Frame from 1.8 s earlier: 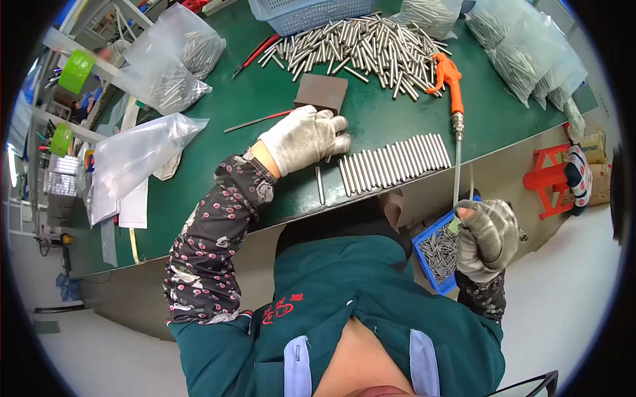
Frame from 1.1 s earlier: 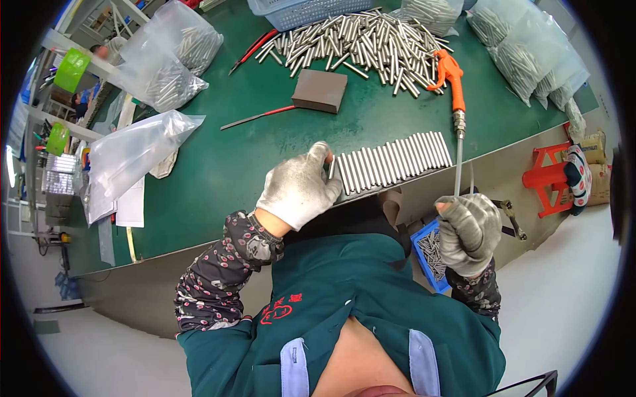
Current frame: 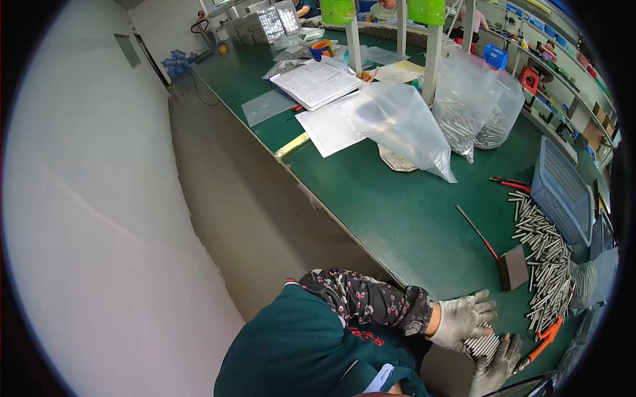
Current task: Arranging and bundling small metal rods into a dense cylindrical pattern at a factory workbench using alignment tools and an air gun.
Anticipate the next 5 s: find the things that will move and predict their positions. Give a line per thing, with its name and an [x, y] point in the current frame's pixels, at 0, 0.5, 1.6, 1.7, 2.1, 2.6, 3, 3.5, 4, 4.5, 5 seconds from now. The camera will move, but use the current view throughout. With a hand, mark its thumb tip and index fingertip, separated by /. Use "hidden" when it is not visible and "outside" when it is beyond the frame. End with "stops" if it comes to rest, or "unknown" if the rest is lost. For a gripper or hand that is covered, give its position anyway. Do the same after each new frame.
bundle of small metal rods: [483, 346] [482, 351] [482, 341] [480, 338] [454, 308] [458, 305] [452, 306] [451, 307] [454, 308] [447, 316] [447, 310]
left hand: [459, 356]/[489, 332] [458, 358]/[490, 335] [444, 346]/[482, 331] [441, 342]/[479, 329] [416, 310]/[449, 296] [421, 321]/[458, 278] [418, 317]/[454, 285] [421, 317]/[451, 289] [426, 318]/[456, 286] [428, 322]/[463, 290] unknown
right hand: [481, 356]/[510, 333] [477, 362]/[509, 336] [465, 353]/[494, 341] [462, 350]/[491, 339] [436, 320]/[465, 308] [432, 330]/[471, 296] [428, 328]/[461, 297] [430, 326]/[459, 299] [429, 329]/[466, 300] [429, 333]/[472, 300] [436, 325]/[470, 291]

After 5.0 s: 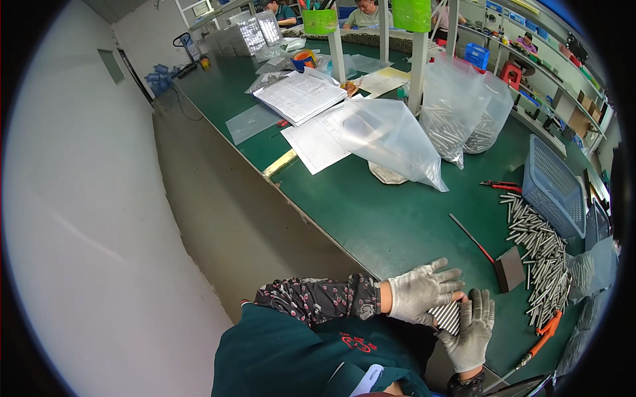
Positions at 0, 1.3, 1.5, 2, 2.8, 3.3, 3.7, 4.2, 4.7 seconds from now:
right hand: [436, 332]/[468, 296] [429, 336]/[461, 300] [434, 338]/[466, 303] [435, 338]/[467, 303] [432, 337]/[462, 301] [439, 344]/[468, 309] [428, 333]/[460, 299] stops

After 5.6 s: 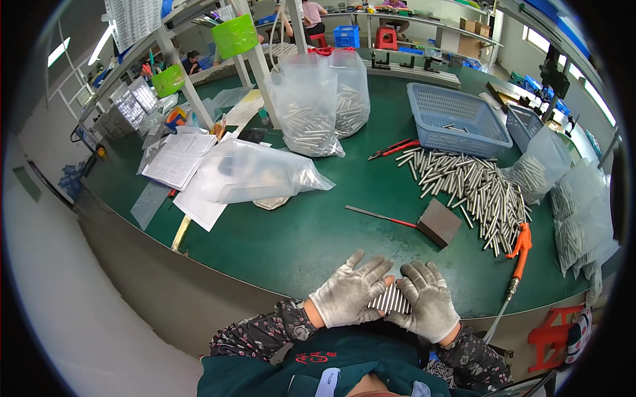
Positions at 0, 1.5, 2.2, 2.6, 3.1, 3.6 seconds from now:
bundle of small metal rods: [392, 299] [372, 291] [368, 299] [374, 290] [374, 295] [364, 320]
left hand: [382, 314]/[391, 276] [357, 309]/[352, 272] [363, 316]/[370, 283] [354, 312]/[362, 287] [347, 312]/[381, 314] [350, 309]/[377, 307]
right hand: [387, 315]/[400, 281] [388, 298]/[400, 272] [362, 300]/[373, 274] [360, 301]/[367, 280] [366, 304]/[368, 288] [354, 329]/[355, 312]

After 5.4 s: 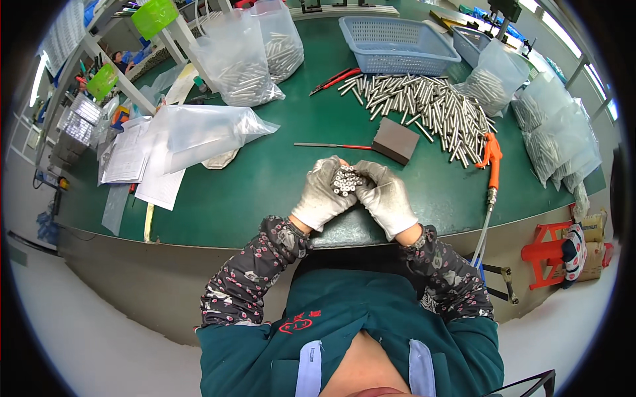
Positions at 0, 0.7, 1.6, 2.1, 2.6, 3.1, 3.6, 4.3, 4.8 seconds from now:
bundle of small metal rods: [347, 181] [335, 176] [334, 177] [329, 176] [329, 174] [332, 173] [335, 172] [332, 174] [332, 178]
brown rectangular block: [396, 141] [396, 141] [396, 141] [396, 141] [396, 141] [377, 138] [384, 132] [393, 142] [396, 146]
left hand: [356, 193]/[347, 168] [347, 192]/[338, 166] [356, 196]/[319, 132] [349, 190]/[313, 130] [344, 190]/[314, 128] [344, 189]/[316, 130] [349, 187]/[318, 128] [344, 189]/[316, 129] [348, 202]/[309, 132]
right hand: [356, 185]/[353, 168] [347, 175]/[342, 164] [340, 186]/[341, 168] [340, 181]/[342, 165] [365, 166]/[365, 146] [375, 161]/[382, 125] [380, 148]/[385, 124] [385, 159]/[396, 131] [333, 187]/[333, 164]

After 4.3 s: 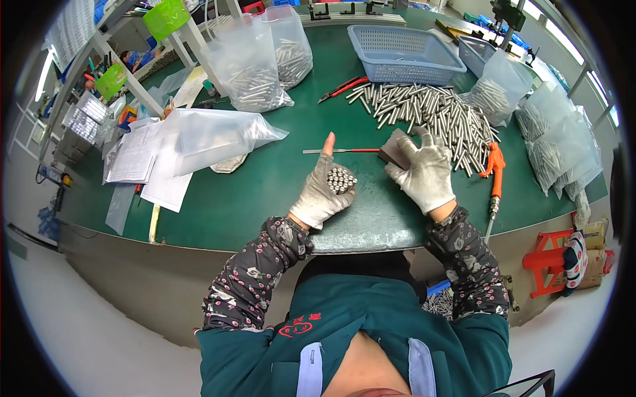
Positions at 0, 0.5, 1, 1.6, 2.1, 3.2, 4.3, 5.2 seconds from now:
bundle of small metal rods: [340, 180] [340, 184] [340, 187] [338, 187] [339, 188] [325, 189] [344, 277] [346, 278]
brown rectangular block: [400, 150] [403, 154] [403, 154] [401, 152] [393, 149] [425, 168] stops
orange air gun: [495, 164] [495, 164] [495, 164] [495, 164] [495, 164] [514, 162] [454, 276] [414, 282]
left hand: [351, 195]/[326, 135] [355, 208]/[318, 138] [350, 208]/[343, 158] [345, 205]/[348, 167] [345, 203]/[344, 176] [336, 201]/[330, 180] [345, 287]/[350, 265] [347, 290]/[353, 271]
right hand: [392, 166]/[403, 139] [341, 193]/[342, 170] [339, 203]/[338, 174] [396, 163]/[416, 130] [384, 168]/[391, 138] [510, 175]/[503, 169] [445, 301]/[438, 279] [415, 289]/[436, 282]

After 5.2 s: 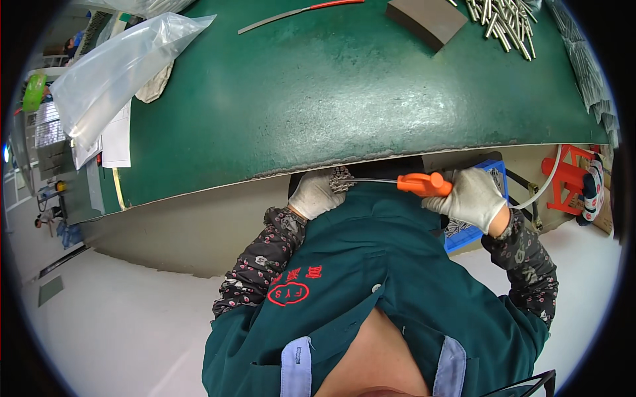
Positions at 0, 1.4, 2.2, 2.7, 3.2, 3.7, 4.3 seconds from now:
orange air gun: [425, 185] [431, 179] [438, 183] [422, 183] [425, 177] [440, 183] [425, 194]
left hand: [344, 194]/[347, 170] [345, 198]/[345, 169] [344, 198]/[340, 173] [344, 199]/[347, 188] [338, 203]/[338, 193] [340, 198]/[340, 187] [338, 195]/[344, 176]
right hand: [427, 196]/[453, 187] [428, 198]/[454, 189] [435, 206]/[452, 193] [422, 199]/[451, 194] [425, 194]/[439, 169] [436, 208]/[456, 198] [428, 215]/[443, 201]

